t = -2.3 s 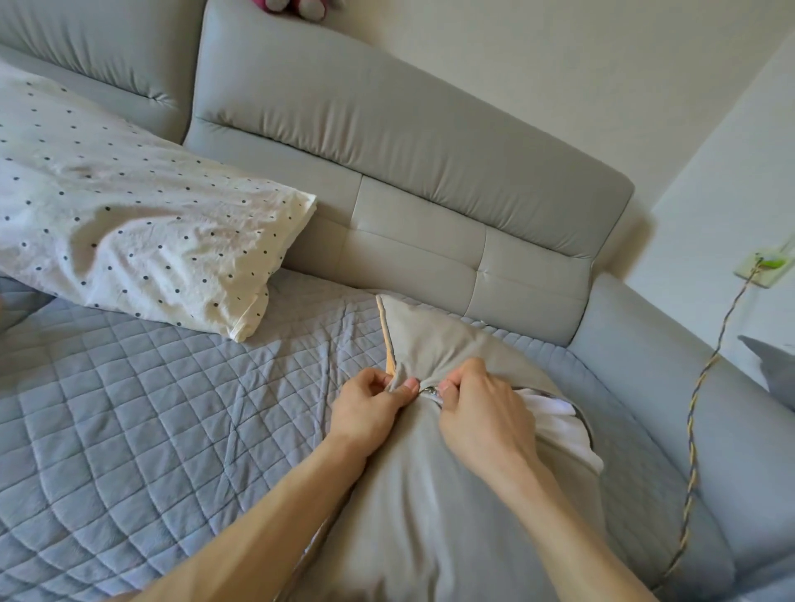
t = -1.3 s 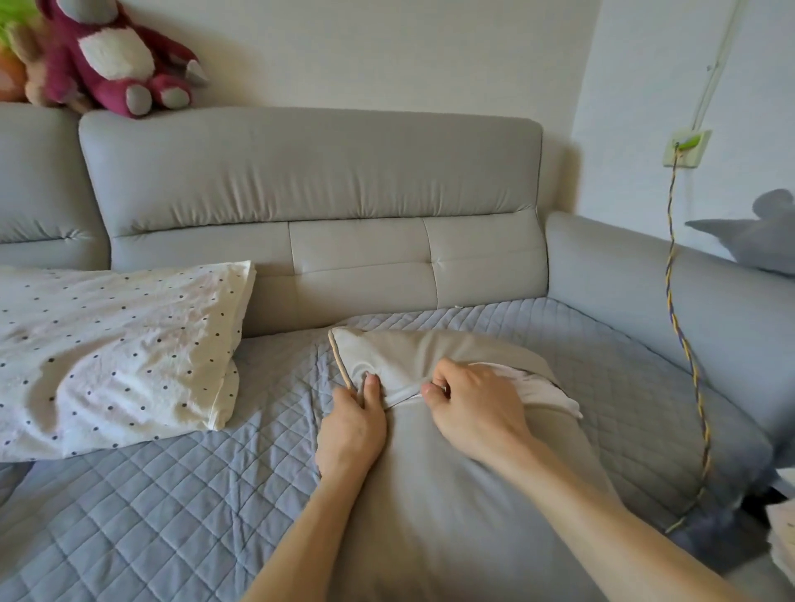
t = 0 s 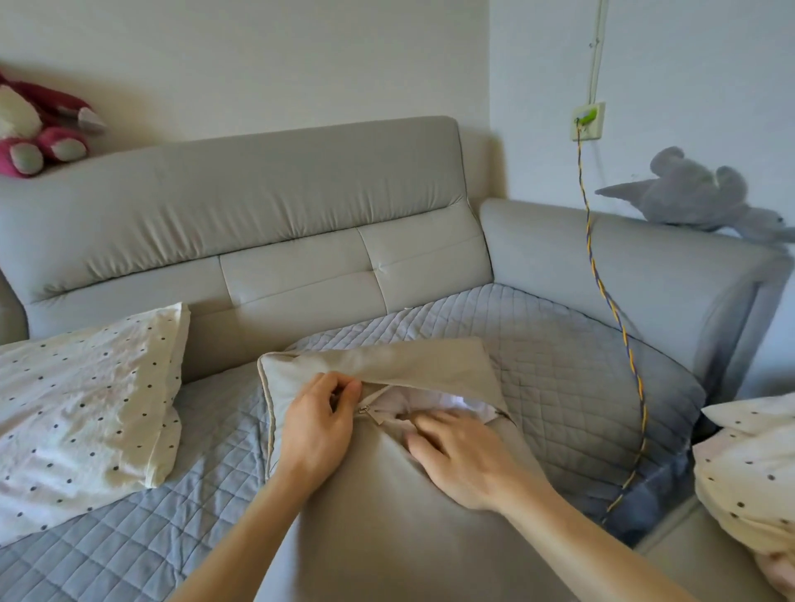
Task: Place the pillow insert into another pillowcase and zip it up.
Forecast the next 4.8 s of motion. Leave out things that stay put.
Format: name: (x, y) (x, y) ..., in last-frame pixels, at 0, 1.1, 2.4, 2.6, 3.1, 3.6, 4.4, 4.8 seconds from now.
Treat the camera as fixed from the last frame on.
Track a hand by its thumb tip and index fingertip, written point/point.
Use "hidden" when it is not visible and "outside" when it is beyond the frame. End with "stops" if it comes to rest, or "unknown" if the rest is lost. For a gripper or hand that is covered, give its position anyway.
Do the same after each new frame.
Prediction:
gray zippered cushion: (397, 496) (430, 506) (436, 495) (429, 493) (431, 497) (429, 495) (407, 497) (379, 497)
left hand: (355, 382)/(360, 394) (411, 403)/(428, 381) (440, 386)/(453, 373) (462, 408)/(457, 396) (483, 400)/(471, 397) (467, 392)/(457, 405) (342, 416)/(340, 417) (333, 416)/(334, 427)
right hand: (409, 432)/(404, 441) (518, 453)/(497, 421) (499, 469)/(494, 444) (504, 476)/(482, 444) (500, 419)/(502, 410) (505, 412)/(507, 414) (468, 447)/(459, 433) (349, 424)/(368, 417)

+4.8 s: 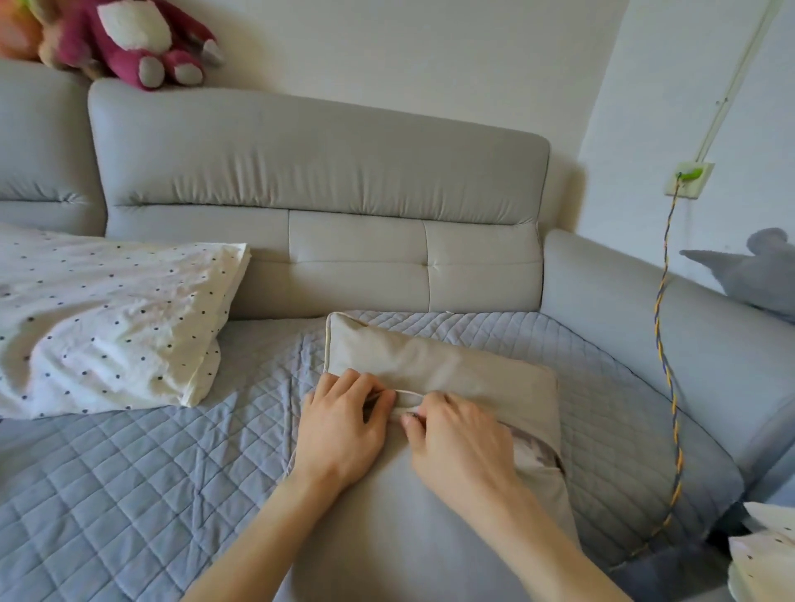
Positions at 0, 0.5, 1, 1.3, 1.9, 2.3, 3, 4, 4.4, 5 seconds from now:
gray zippered cushion: (416, 484) (424, 484) (433, 481) (428, 480) (457, 495) (457, 484) (431, 497) (423, 494) (425, 480) (425, 481)
left hand: (390, 393)/(383, 404) (386, 386)/(374, 401) (442, 380)/(417, 387) (436, 376)/(416, 385) (482, 397)/(482, 390) (546, 412)/(517, 414) (523, 589)/(537, 507) (350, 356)/(334, 373) (426, 423)/(410, 363) (422, 411)/(408, 368)
right hand: (405, 405)/(420, 404) (480, 413)/(485, 420) (475, 389)/(482, 397) (457, 379)/(464, 385) (550, 423)/(546, 428) (561, 444)/(567, 460) (522, 396)/(518, 398) (493, 383)/(503, 383) (457, 430)/(469, 380) (434, 403)/(457, 369)

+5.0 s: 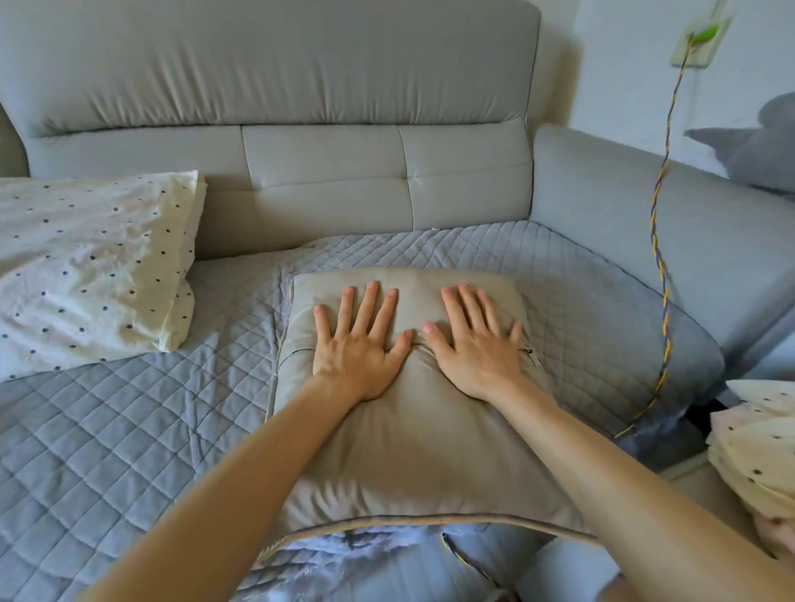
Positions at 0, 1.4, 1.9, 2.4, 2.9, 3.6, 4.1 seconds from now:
gray zippered cushion: (420, 397) (356, 297) (366, 295) (362, 301) (370, 298) (360, 299) (365, 308)
left hand: (411, 331)/(392, 289) (299, 401)/(304, 325) (313, 365)/(335, 340) (330, 400)/(354, 333) (346, 395)/(356, 385) (375, 325)/(354, 272) (378, 338)/(362, 288)
right hand: (423, 322)/(445, 284) (446, 392)/(420, 317) (424, 353)/(407, 338) (423, 383)/(414, 329) (407, 384)/(407, 373) (382, 326)/(393, 281) (391, 337)/(392, 296)

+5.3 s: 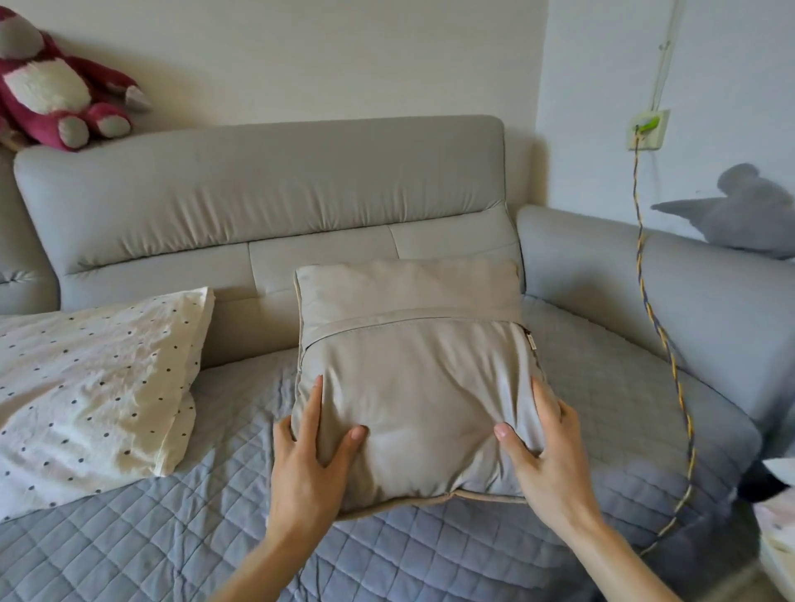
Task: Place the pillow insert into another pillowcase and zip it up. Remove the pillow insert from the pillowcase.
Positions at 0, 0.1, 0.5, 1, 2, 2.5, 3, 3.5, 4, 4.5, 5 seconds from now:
gray zippered cushion: (416, 379) (451, 351) (510, 290) (504, 284) (512, 286) stops
white polka-dot pillowcase: (87, 395) (87, 395) (87, 395) (87, 395) (87, 395) outside outside outside outside outside (317, 352)
left hand: (362, 427)/(318, 374) (395, 398)/(355, 348) (474, 310)/(445, 283) (489, 300)/(458, 285) (234, 478)/(235, 463) (74, 543)/(73, 521) (47, 533)/outside (120, 506)/outside (120, 503)/(4, 516) (129, 487)/(55, 478) (318, 348)/(281, 307)
right hand: (499, 424)/(527, 371) (530, 399)/(560, 348) (567, 317)/(586, 283) (552, 303)/(570, 280) (314, 423)/(307, 416) (140, 478)/(139, 447) (239, 457)/(214, 449) outside/(196, 599) (201, 408)/(245, 390) (276, 408)/(294, 416) (467, 365)/(495, 386)

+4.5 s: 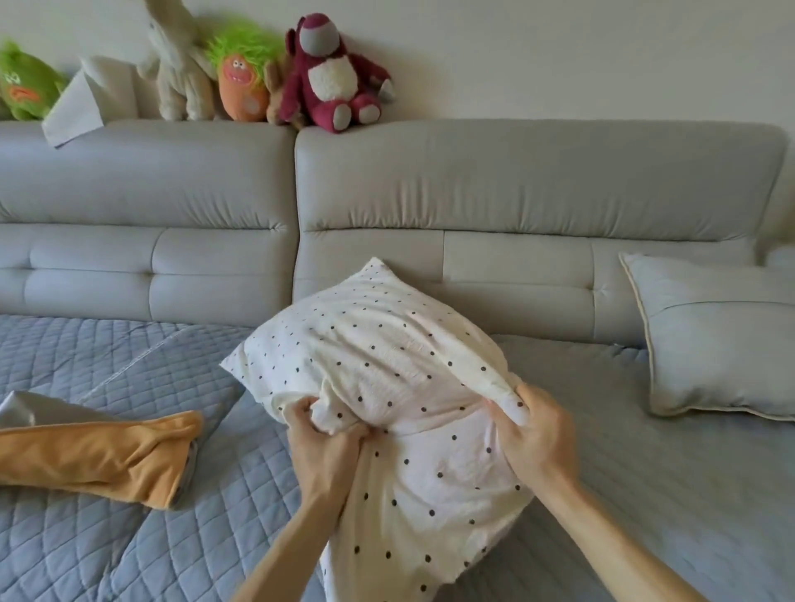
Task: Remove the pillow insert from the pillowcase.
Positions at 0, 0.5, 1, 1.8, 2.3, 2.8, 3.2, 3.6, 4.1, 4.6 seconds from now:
white polka-dot pillowcase: (391, 403) (678, 397) (586, 403) (585, 401) (612, 412) (620, 390) (625, 389) (612, 375) (627, 394) (643, 379)
pink flowered pillow insert: hidden hidden hidden hidden hidden hidden hidden (640, 493) (713, 528) (665, 491)
left hand: (372, 428)/(324, 398) (583, 367)/(561, 316) (520, 428)/(488, 385) (537, 450)/(549, 445) (550, 428)/(559, 430) (624, 430)/(631, 410) (709, 486)/(695, 461) (630, 448)/(667, 445) (712, 555)/(703, 510) (686, 462)/(716, 445)
right hand: (490, 403)/(509, 418) (769, 443)/outside (651, 509)/(689, 467) (763, 485)/(765, 482) (744, 472)/(736, 467) (780, 486)/outside (717, 494)/(698, 483) (750, 555)/(724, 538) (741, 567)/(731, 524) (711, 531)/(704, 504)

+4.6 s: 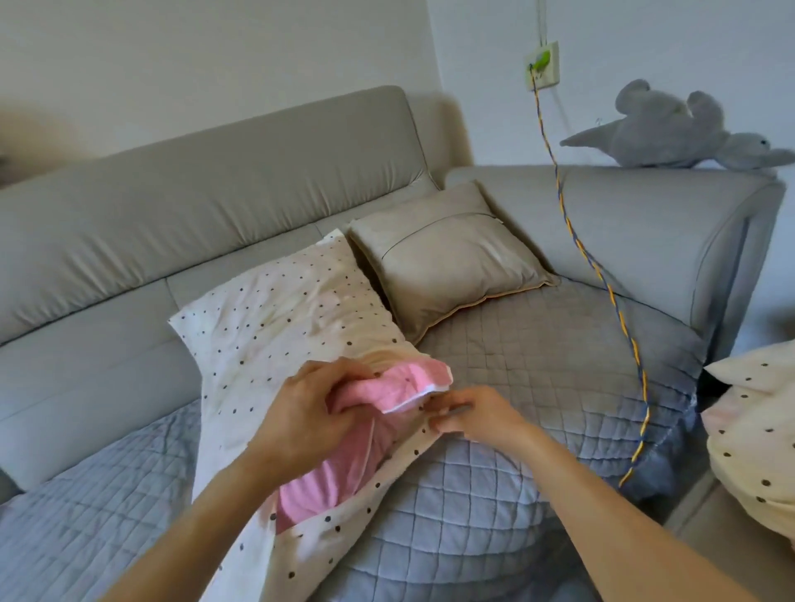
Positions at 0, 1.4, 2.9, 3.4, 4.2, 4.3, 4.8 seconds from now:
white polka-dot pillowcase: (286, 360) (242, 392) (292, 365) (282, 348) (253, 365) (237, 375) (221, 391)
pink flowered pillow insert: (354, 441) (308, 480) (366, 529) (400, 466) (362, 474) (368, 454) (389, 450)
left hand: (364, 403)/(373, 376) (225, 590)/(209, 491) (386, 426)/(399, 397) (402, 364)/(422, 355) (259, 475)/(259, 434) (245, 488)/(244, 445) (207, 562)/(238, 466)
right hand: (431, 431)/(422, 412) (309, 426)/(315, 428) (429, 437)/(443, 435) (468, 403)/(452, 372) (357, 434)/(381, 388) (279, 520)/(323, 440) (323, 505)/(274, 477)

